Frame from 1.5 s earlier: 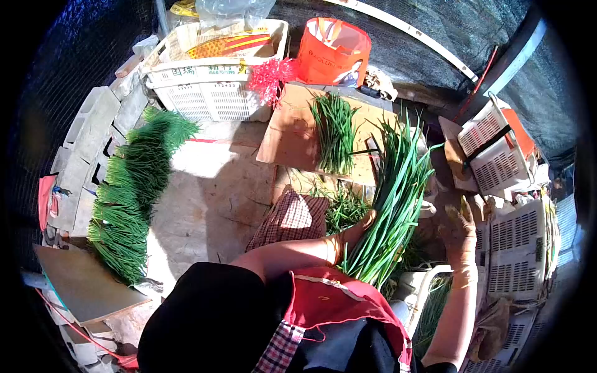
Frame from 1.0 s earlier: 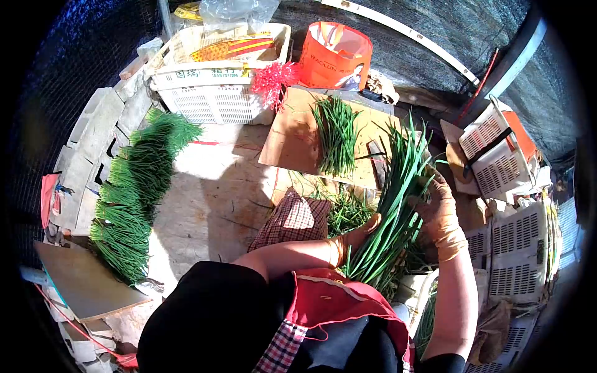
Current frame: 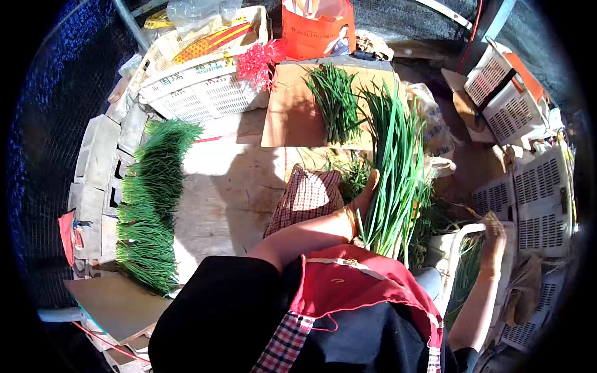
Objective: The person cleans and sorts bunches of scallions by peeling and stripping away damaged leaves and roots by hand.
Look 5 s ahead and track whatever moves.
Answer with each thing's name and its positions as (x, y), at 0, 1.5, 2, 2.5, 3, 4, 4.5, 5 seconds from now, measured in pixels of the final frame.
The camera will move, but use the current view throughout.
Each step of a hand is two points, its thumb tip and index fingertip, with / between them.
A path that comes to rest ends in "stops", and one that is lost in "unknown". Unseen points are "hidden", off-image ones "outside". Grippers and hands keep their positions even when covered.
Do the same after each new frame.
bunch of green scallions: (396, 177) (384, 144) (378, 135) (375, 134) (371, 128) (372, 135) (381, 140) (385, 151)
left hand: (371, 168)/(411, 189) (368, 128)/(404, 136) (360, 124)/(391, 119) (356, 120)/(389, 115) (339, 108)/(382, 106) (341, 113)/(384, 113) (355, 119)/(387, 126) (358, 119)/(395, 129)
right hand: (489, 225)/(489, 216) (417, 180)/(417, 167) (404, 201)/(404, 175) (426, 186)/(428, 179) (434, 220)/(443, 193) (439, 215)/(441, 211) (447, 181)/(448, 176) (418, 176)/(418, 178)

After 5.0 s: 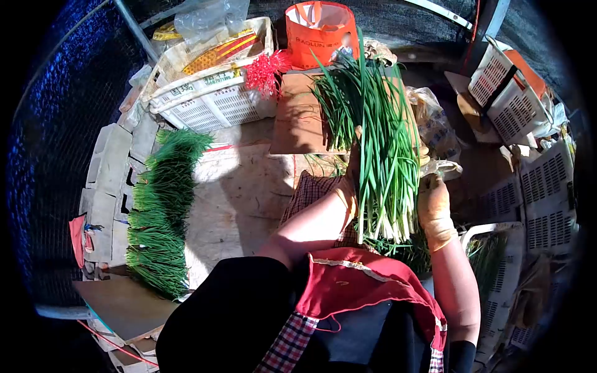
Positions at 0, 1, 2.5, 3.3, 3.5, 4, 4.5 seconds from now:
bunch of green scallions: (385, 154) (365, 133) (339, 96) (348, 103) (348, 103) (354, 102) (348, 101)
left hand: (359, 124)/(394, 132) (340, 114)/(390, 121) (348, 99)/(329, 99) (361, 108)/(328, 101) (357, 104)/(327, 102) (367, 107)/(346, 93) (369, 121)/(339, 95)
right hand: (421, 178)/(422, 179) (397, 215)/(399, 201) (374, 126)/(372, 118) (382, 143)/(384, 132) (405, 171)/(403, 165) (440, 224)/(438, 222) (351, 138)/(352, 149)

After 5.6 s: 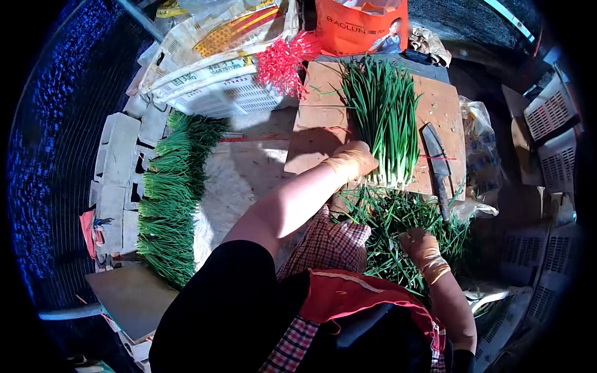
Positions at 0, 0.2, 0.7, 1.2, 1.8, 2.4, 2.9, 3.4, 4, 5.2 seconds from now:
bunch of long green scallions: hidden hidden hidden hidden hidden hidden (452, 337) (457, 351) (449, 339) (458, 358)
left hand: (365, 166)/(362, 165) (360, 171)/(357, 168) (430, 186)/(415, 189) (470, 305)/(470, 296) (479, 327)/(479, 320) (477, 286)/(478, 271) (495, 328)/(512, 316) (496, 321)/(482, 308) (486, 320)/(471, 310) (489, 335)/(484, 332)
right hand: (399, 239)/(405, 239) (402, 253)/(407, 254) (439, 305)/(440, 300) (462, 333)/(478, 326) (456, 361)/(462, 359) (463, 327)/(484, 319) (460, 322)/(473, 314) (467, 343)/(475, 332) (447, 326)/(450, 311) (458, 348)/(484, 334)

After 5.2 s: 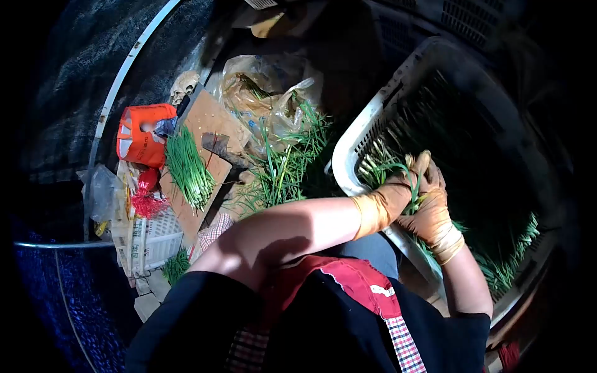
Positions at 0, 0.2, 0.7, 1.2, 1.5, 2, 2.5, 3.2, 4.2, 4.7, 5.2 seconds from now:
bunch of long green scallions: (422, 219) (427, 211) (202, 217) (184, 210) (201, 210) (190, 192) (164, 184) (197, 245) (208, 264) (215, 266) (213, 276)
left hand: (417, 152)/(424, 152) (350, 65)/(432, 95) (188, 238)/(208, 150) (161, 179)/(169, 166) (162, 216)/(178, 179) (191, 242)/(190, 230) (137, 187)/(139, 177) (184, 269)/(182, 261) (212, 293)/(203, 279) (221, 298)/(206, 286) (213, 295)/(205, 282)
right hand: (398, 212)/(412, 159) (410, 165)/(421, 114) (145, 147)/(145, 123) (170, 224)/(180, 185) (190, 198)/(192, 194) (192, 186)/(192, 170) (310, 180)/(323, 163) (234, 224)/(232, 216) (207, 229)/(204, 214) (211, 209)/(200, 197) (191, 278)/(184, 282)

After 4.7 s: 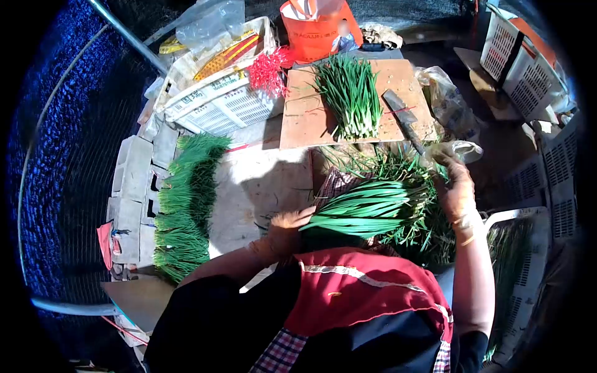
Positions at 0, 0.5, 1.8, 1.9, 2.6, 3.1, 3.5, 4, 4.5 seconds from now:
left hand: (318, 243)/(320, 219) (321, 235)/(330, 215) (318, 233)/(322, 210) (321, 233)/(326, 209) (322, 234)/(325, 211) (320, 227)/(320, 198) (319, 231)/(315, 197) (315, 225)/(316, 196) (320, 226)/(320, 199)
right hand: (437, 174)/(437, 156) (360, 208)/(347, 205) (431, 185)/(425, 182) (445, 189)/(436, 184) (412, 198)/(414, 194) (454, 199)/(461, 190) (420, 201)/(423, 200) (409, 199)/(408, 187) (367, 206)/(374, 206)

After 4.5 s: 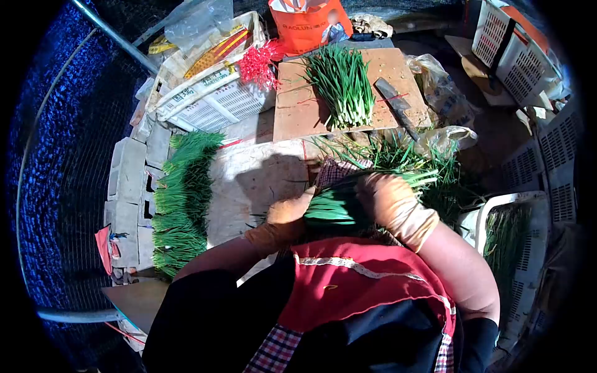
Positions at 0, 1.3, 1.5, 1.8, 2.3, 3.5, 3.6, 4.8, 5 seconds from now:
bunch of long green scallions: (353, 200) (351, 199) (349, 199) (359, 196) (371, 190) (360, 192) (357, 190) (353, 190) (349, 190)
left hand: (317, 216)/(316, 188) (323, 218)/(320, 187) (316, 216)/(314, 189) (319, 210)/(317, 183) (331, 190)/(332, 178) (309, 230)/(304, 237) (307, 230)/(300, 238) (303, 230)/(295, 237) (302, 230)/(292, 236)
right hand: (364, 193)/(371, 193) (368, 190)/(381, 187) (372, 187)/(375, 189) (433, 210)/(438, 197) (420, 205)/(416, 204) (430, 200)/(434, 195) (431, 186)/(433, 187) (391, 199)/(387, 190) (386, 197)/(388, 196)

